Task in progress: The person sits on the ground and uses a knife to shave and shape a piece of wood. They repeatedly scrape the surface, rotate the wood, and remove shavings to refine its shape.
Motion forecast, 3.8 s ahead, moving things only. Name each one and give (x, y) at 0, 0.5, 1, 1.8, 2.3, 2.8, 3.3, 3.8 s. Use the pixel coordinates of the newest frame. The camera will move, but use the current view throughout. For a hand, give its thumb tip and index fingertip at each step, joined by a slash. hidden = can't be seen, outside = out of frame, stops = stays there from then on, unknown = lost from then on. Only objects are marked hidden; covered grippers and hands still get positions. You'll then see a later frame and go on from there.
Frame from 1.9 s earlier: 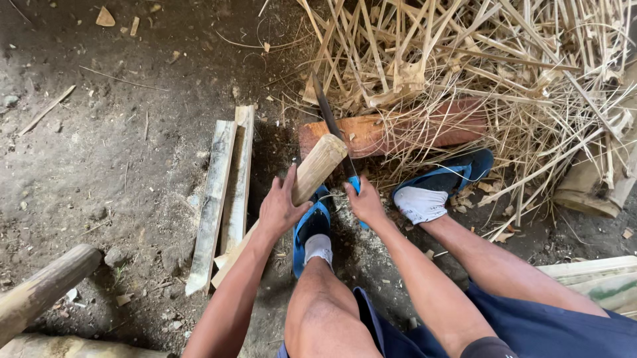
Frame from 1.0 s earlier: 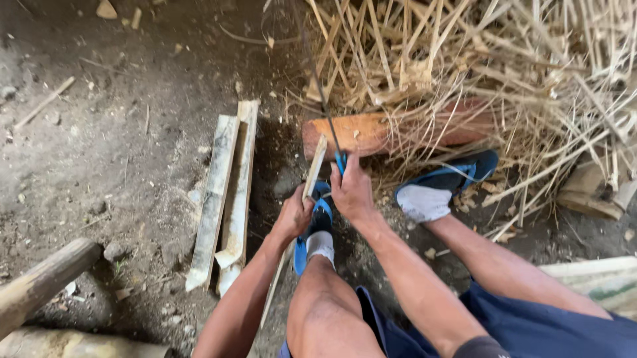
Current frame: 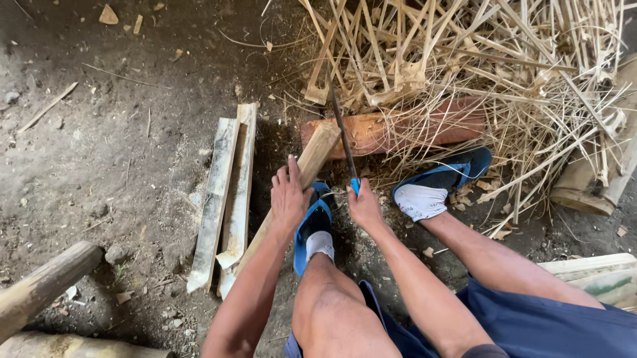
machete with blue handle: (343, 137) (348, 141) (350, 149) (339, 149) (330, 113) (329, 112) (329, 123) (328, 135)
bamboo slat with rounded ends: (281, 207) (300, 152) (322, 130) (226, 87) (197, 108) (197, 112) (195, 114) (193, 139)
left hand: (313, 190)/(289, 155) (310, 182)/(282, 154) (337, 150)/(317, 113) (305, 154)/(289, 108) (287, 147)/(269, 112) (288, 150)/(274, 117) (286, 148)/(269, 113) (294, 150)/(271, 122)
right hand: (351, 190)/(358, 188) (355, 196)/(364, 190) (358, 197)/(367, 179) (353, 203)/(362, 187) (350, 181)/(357, 168) (348, 177)/(355, 169) stops

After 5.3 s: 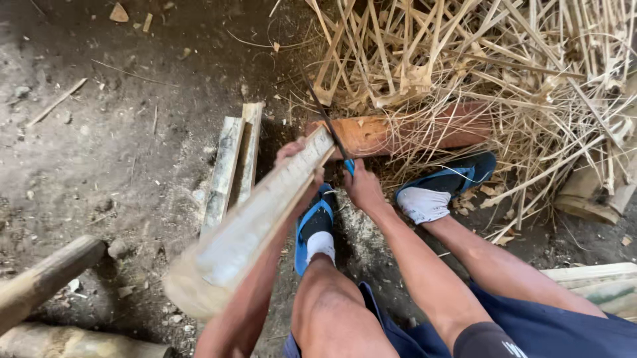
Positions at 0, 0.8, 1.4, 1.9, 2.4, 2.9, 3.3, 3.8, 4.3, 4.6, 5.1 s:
machete with blue handle: (331, 129) (339, 128) (323, 126) (323, 122) (323, 118) (330, 121) (325, 124) (342, 123) (356, 114) (359, 102) (361, 98)
bamboo slat with rounded ends: (259, 217) (198, 149) (208, 138) (202, 133) (214, 144) (215, 157) (219, 173) (263, 193) (273, 196) (314, 201) (317, 195)
left hand: (321, 164)/(292, 148) (285, 152)/(255, 140) (274, 140)/(251, 135) (275, 137)/(246, 132) (272, 139)/(253, 141) (271, 145)/(265, 147) (267, 144)/(271, 145) (280, 165)/(291, 167) (295, 195)/(294, 162) (316, 207)/(313, 177) (318, 208)/(314, 175)
right hand: (346, 171)/(355, 161) (354, 175)/(362, 170) (353, 175)/(361, 170) (353, 171)/(363, 170) (356, 166)/(365, 155) (347, 160)/(359, 160) (348, 163)/(353, 155) (350, 176)/(357, 175) (355, 176)/(362, 172) (353, 173)/(361, 166) (352, 170)/(360, 164)

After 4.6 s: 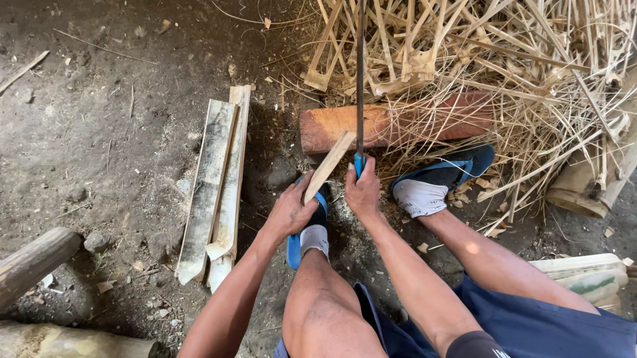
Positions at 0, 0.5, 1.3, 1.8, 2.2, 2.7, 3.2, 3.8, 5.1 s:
machete with blue handle: (359, 89) (361, 84) (349, 91) (334, 104) (338, 131) (352, 98) (330, 111) (340, 106) outside
bamboo slat with rounded ends: (311, 194) (314, 189) (309, 192) (299, 194) (269, 207) (295, 196) (300, 202) (299, 190) (567, 171)
left hand: (313, 200)/(309, 169) (315, 203)/(311, 167) (307, 204)/(305, 168) (298, 207)/(296, 169) (295, 204)/(293, 165) (296, 197)/(298, 176) (303, 198)/(305, 175) (301, 199)/(306, 180) (567, 172)/(568, 122)
right hand: (351, 165)/(360, 157) (351, 162)/(359, 155) (352, 161)/(362, 151) (358, 167)/(365, 160) (343, 181)/(349, 184) (346, 172)/(354, 163) (333, 163)/(342, 157) (342, 162)/(348, 158) (436, 272)/(532, 271)

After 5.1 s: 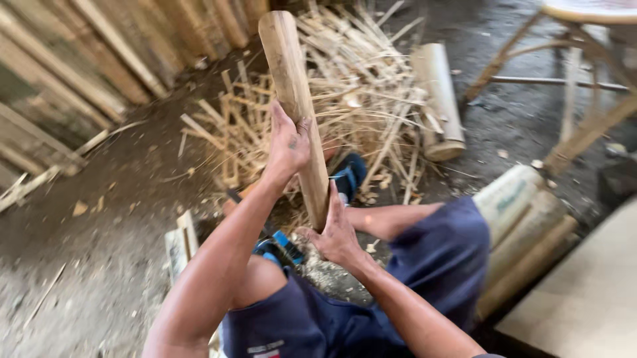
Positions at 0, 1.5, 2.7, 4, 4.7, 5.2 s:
machete with blue handle: (267, 227) (267, 227) (267, 227) (148, 155) stops
bamboo slat with rounded ends: (297, 119) (359, 155) hidden hidden hidden hidden
split bamboo piece with grey mottled inside: (176, 257) (176, 257) (164, 285) (151, 210) (175, 203) (159, 204)
left hand: (308, 118)/(277, 98) (355, 162)/(356, 140) (185, 276)/(160, 279) (222, 192)/(155, 168) (231, 194)/(180, 162) (225, 193)/(160, 171)
right hand: (300, 231)/(336, 183) (370, 159)/(369, 145) (228, 249)/(230, 243) (241, 212)/(231, 180) (239, 218)/(230, 195) (242, 208)/(250, 195)

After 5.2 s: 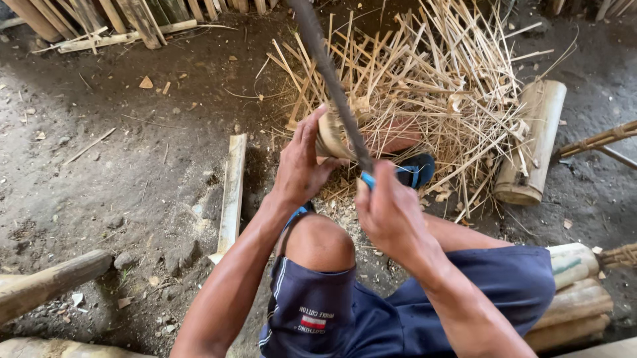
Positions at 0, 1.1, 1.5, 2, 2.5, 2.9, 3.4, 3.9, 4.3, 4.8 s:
machete with blue handle: (336, 94) (324, 82) (323, 86) (305, 120) (308, 108) (304, 160) (310, 158) (323, 176) (304, 126) (318, 161)
split bamboo piece with grey mottled inside: (336, 134) (328, 124) (333, 101) (327, 130) (335, 106) (292, 139) (273, 99) (270, 67) (272, 83) (270, 44)
left hand: (344, 164)/(322, 112) (278, 75)/(259, 36) (308, 18)/(298, 49) (286, 60)/(277, 92) (278, 45)/(280, 64) (259, 99)/(268, 88) (256, 86)/(261, 83) (279, 79)/(261, 46) (254, 66)/(229, 34) (277, 64)/(257, 29)
right hand: (362, 184)/(375, 178) (359, 163)/(371, 154) (362, 139)/(372, 129) (357, 174)/(367, 166) (364, 170)/(372, 163) (336, 201)/(342, 194) (318, 195)/(326, 184) (324, 188)/(333, 174) (322, 172)/(327, 165) (322, 177)/(328, 171)

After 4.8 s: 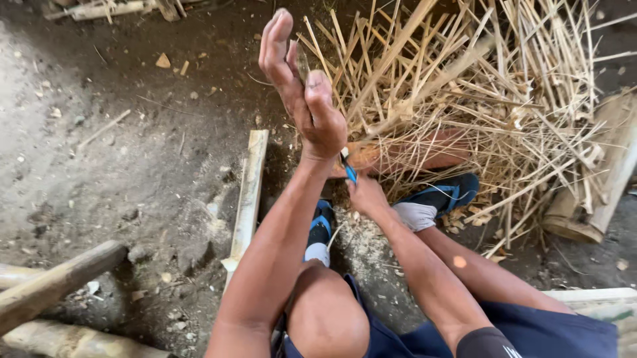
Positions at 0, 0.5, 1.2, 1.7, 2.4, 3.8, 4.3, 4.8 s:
machete with blue handle: (345, 165) (344, 167) (350, 154) (357, 177) (343, 127) (341, 168) (345, 153) (314, 124)
split bamboo piece with grey mottled inside: (302, 70) (290, 66) (301, 61) (287, 119) (325, 169) (300, 156) (314, 150) (299, 141)
left hand: (309, 77)/(285, 31) (300, 71)/(277, 25) (307, 70)/(274, 26) (271, 88)/(244, 64) (334, 157)/(329, 143) (275, 131)/(275, 117) (328, 148)/(299, 113) (332, 157)/(299, 129)
right hand: (349, 182)/(356, 175) (350, 187)/(361, 182) (352, 178)/(358, 174) (378, 214)/(384, 206) (366, 229)/(374, 220) (343, 199)/(349, 193) (356, 208)/(362, 207) (352, 214)/(360, 209)

